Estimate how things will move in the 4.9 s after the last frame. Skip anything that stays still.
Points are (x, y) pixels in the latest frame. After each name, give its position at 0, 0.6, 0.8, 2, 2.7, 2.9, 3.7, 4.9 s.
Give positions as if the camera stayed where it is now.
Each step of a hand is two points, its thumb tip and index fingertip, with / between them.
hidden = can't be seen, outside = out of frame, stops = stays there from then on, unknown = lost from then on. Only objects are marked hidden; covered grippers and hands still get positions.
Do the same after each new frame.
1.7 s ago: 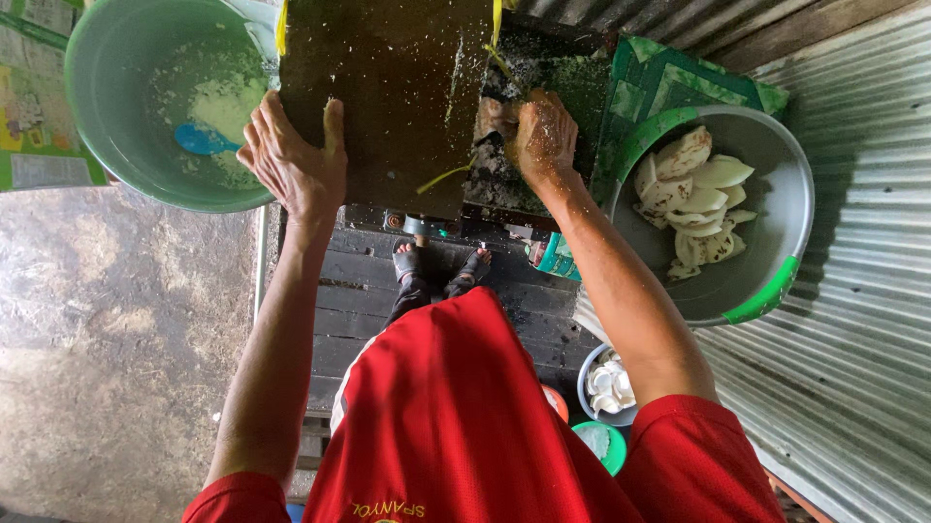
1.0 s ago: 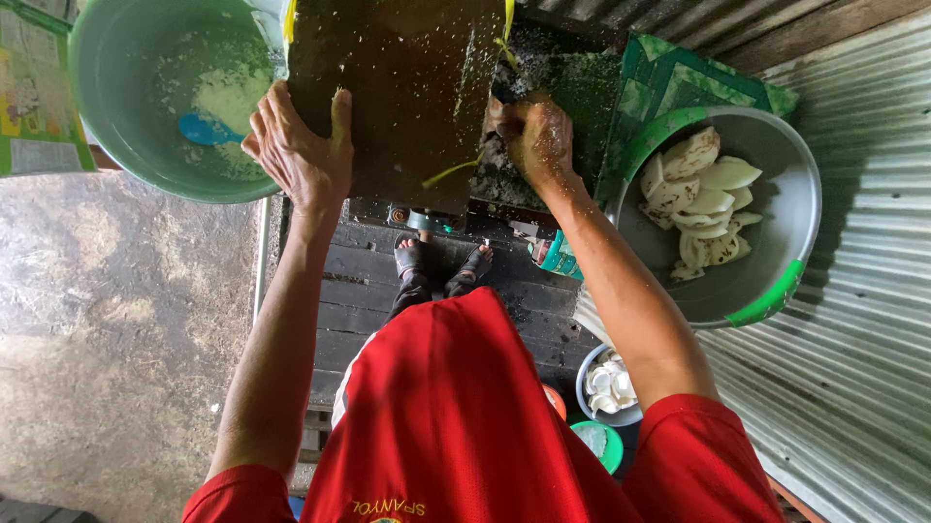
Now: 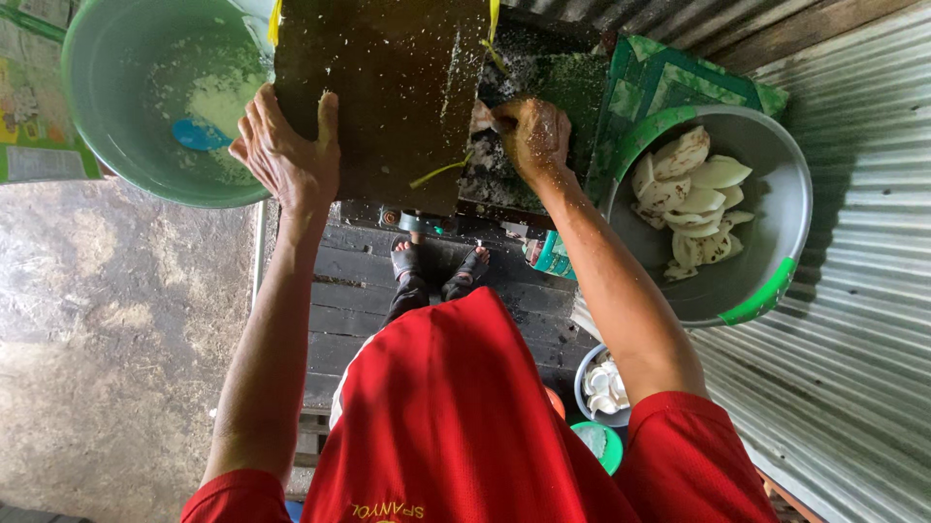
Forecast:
large brown-speckled coconut piece: (682, 151) (682, 151) (682, 151) (687, 148) (695, 142) (584, 113) (506, 118) (501, 113)
left hand: (333, 94)/(270, 86) (331, 92)/(269, 86) (330, 89)/(266, 82) (305, 111)/(259, 98) (318, 97)/(257, 84) (326, 91)/(265, 81) stops
right hand: (502, 122)/(495, 113) (499, 112)/(491, 106) (497, 111)/(490, 109) (665, 154)/(705, 141) (688, 168)/(715, 127) (611, 125)/(599, 107) (519, 128)/(524, 93) (522, 115)/(522, 109)

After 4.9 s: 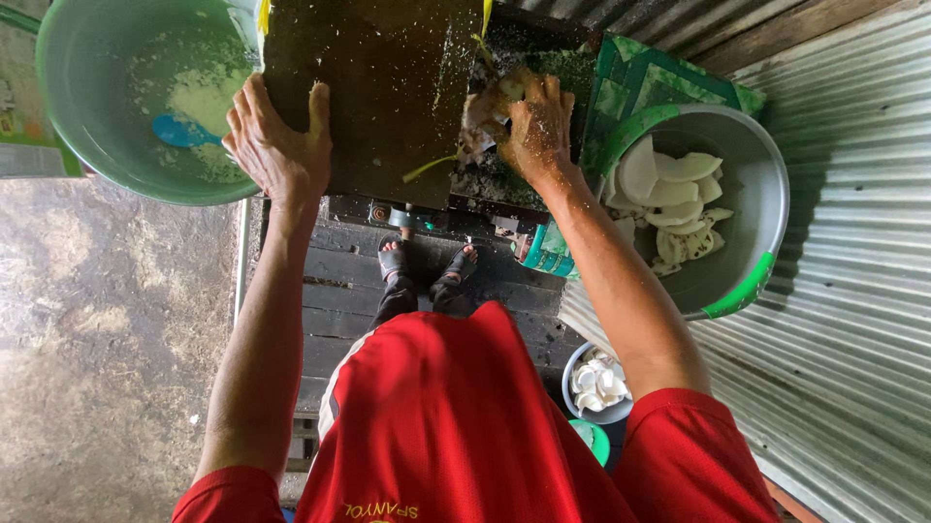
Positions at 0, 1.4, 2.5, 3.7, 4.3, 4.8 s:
large brown-speckled coconut piece: (490, 110) (492, 118) (487, 116) (497, 151) (481, 147) (477, 139)
right hand: (511, 114)/(511, 107) (513, 141)/(518, 122) (516, 112)/(521, 97) (536, 170)/(525, 144) (495, 161)/(495, 157) (481, 146)/(489, 141)

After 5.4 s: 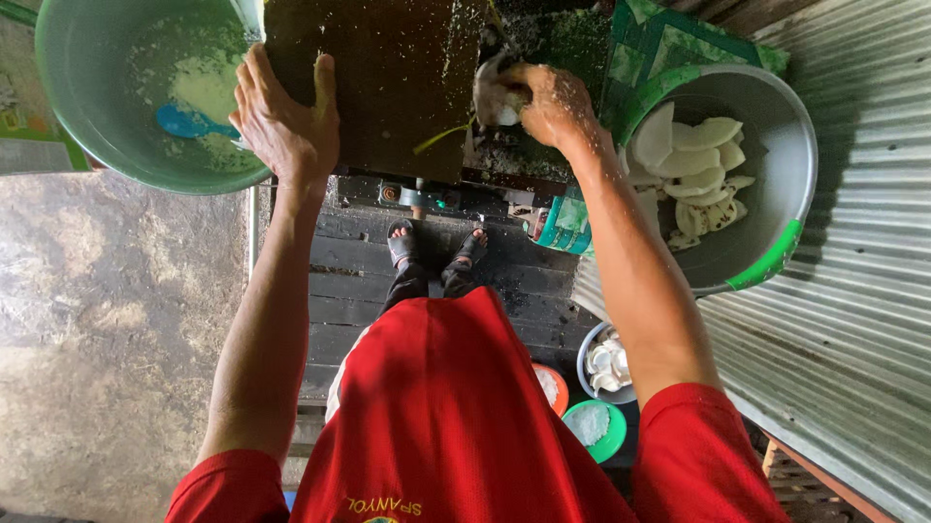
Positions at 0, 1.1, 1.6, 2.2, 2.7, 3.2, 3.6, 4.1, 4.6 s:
large brown-speckled coconut piece: (496, 93) (493, 92) (499, 98) (488, 97) (482, 94) (486, 86) (488, 93) (482, 91) (510, 137)
right hand: (521, 95)/(504, 79) (510, 72)/(512, 67) (518, 101)/(515, 90) (507, 94)/(508, 92) (509, 98)/(502, 81) (494, 75)/(502, 68) (505, 78)/(506, 56) (489, 82)/(493, 77) (526, 134)/(517, 119)

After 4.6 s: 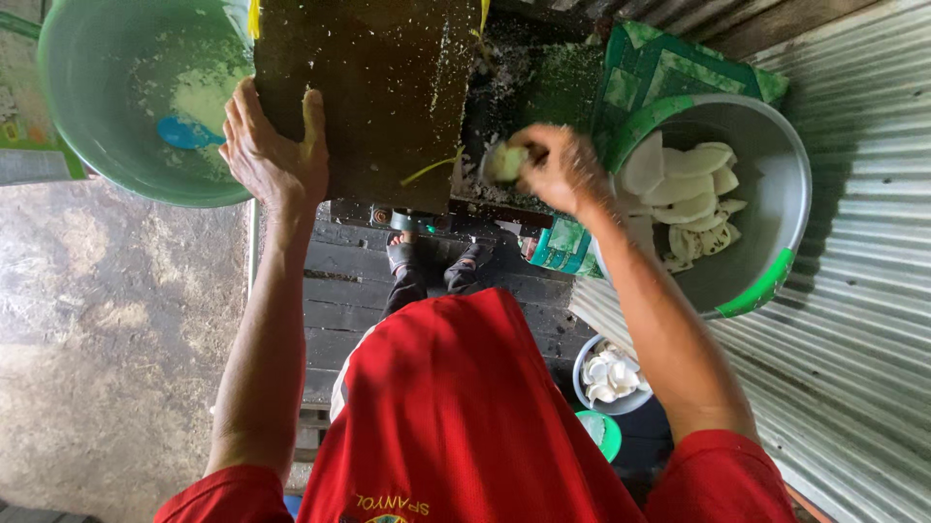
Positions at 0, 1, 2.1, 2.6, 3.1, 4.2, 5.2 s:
large brown-speckled coconut piece: (503, 161) (472, 176) (475, 119) (476, 118) (469, 116) (462, 119) (462, 119)
rounded white coconut piece: (642, 164) (642, 164) (642, 164) (642, 164) (642, 164) (623, 111) (560, 136)
right hand: (519, 159)/(511, 143) (463, 180)/(490, 179) (483, 99)/(481, 112) (492, 110)/(481, 117) (501, 85)/(474, 105) (608, 111)/(611, 91) (564, 140)/(562, 98)

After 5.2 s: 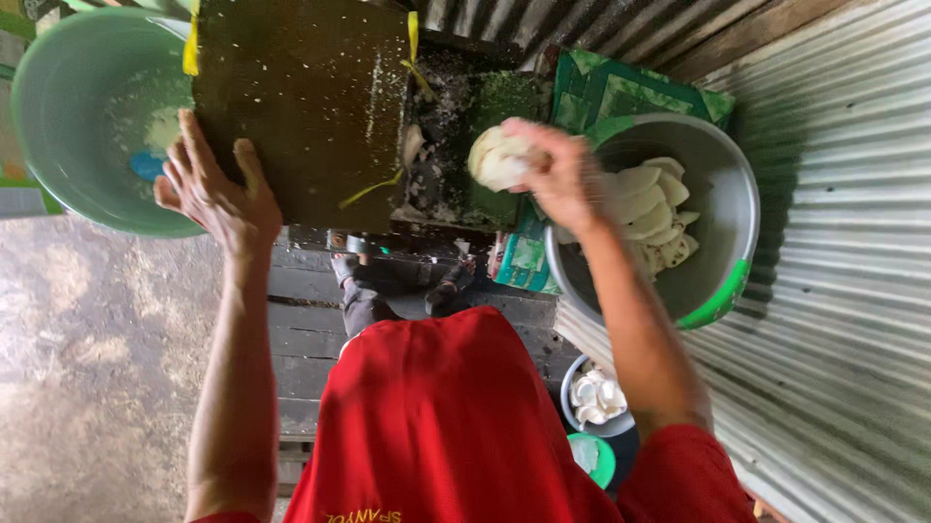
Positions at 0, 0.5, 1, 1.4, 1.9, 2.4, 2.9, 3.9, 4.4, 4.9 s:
rounded white coconut piece: (499, 157) (458, 167) (455, 162) (452, 163) (446, 157) (453, 128) (450, 123) (441, 132) stops
left hand: (247, 146)/(176, 108) (268, 151)/(195, 115) stops
right hand: (509, 161)/(505, 122) (477, 181)/(483, 162) (476, 176)/(476, 156) (468, 179)/(460, 151) (449, 169)/(446, 145) (473, 138)/(466, 113) (469, 135)/(467, 122) (467, 103)/(468, 106) (471, 138)/(460, 120) (459, 135)/(453, 121)

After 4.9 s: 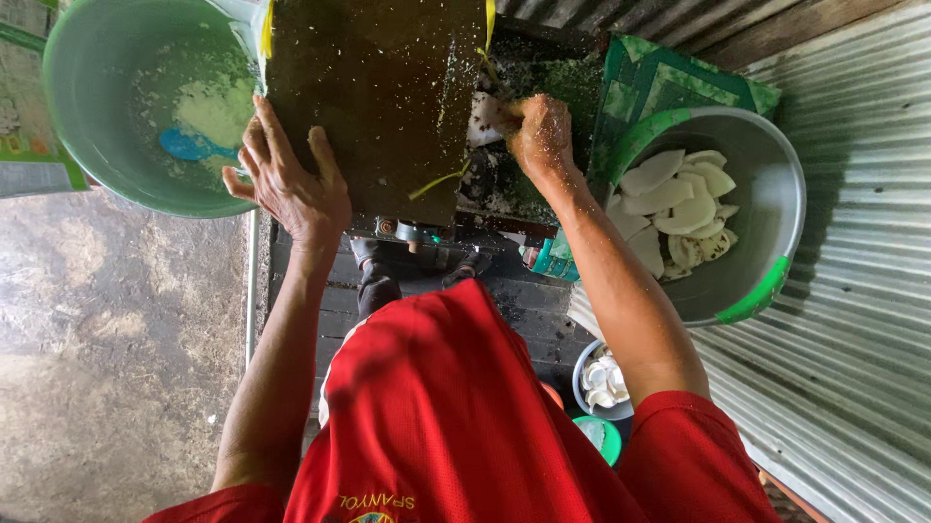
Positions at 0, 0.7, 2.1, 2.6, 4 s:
long white coconut slice: (658, 196) (658, 196) (658, 196) (658, 196) (633, 123)
right hand: (505, 121)/(500, 107) (505, 116)/(492, 120) (490, 117)/(494, 106) (491, 95)/(479, 103) (694, 124)/(691, 92)

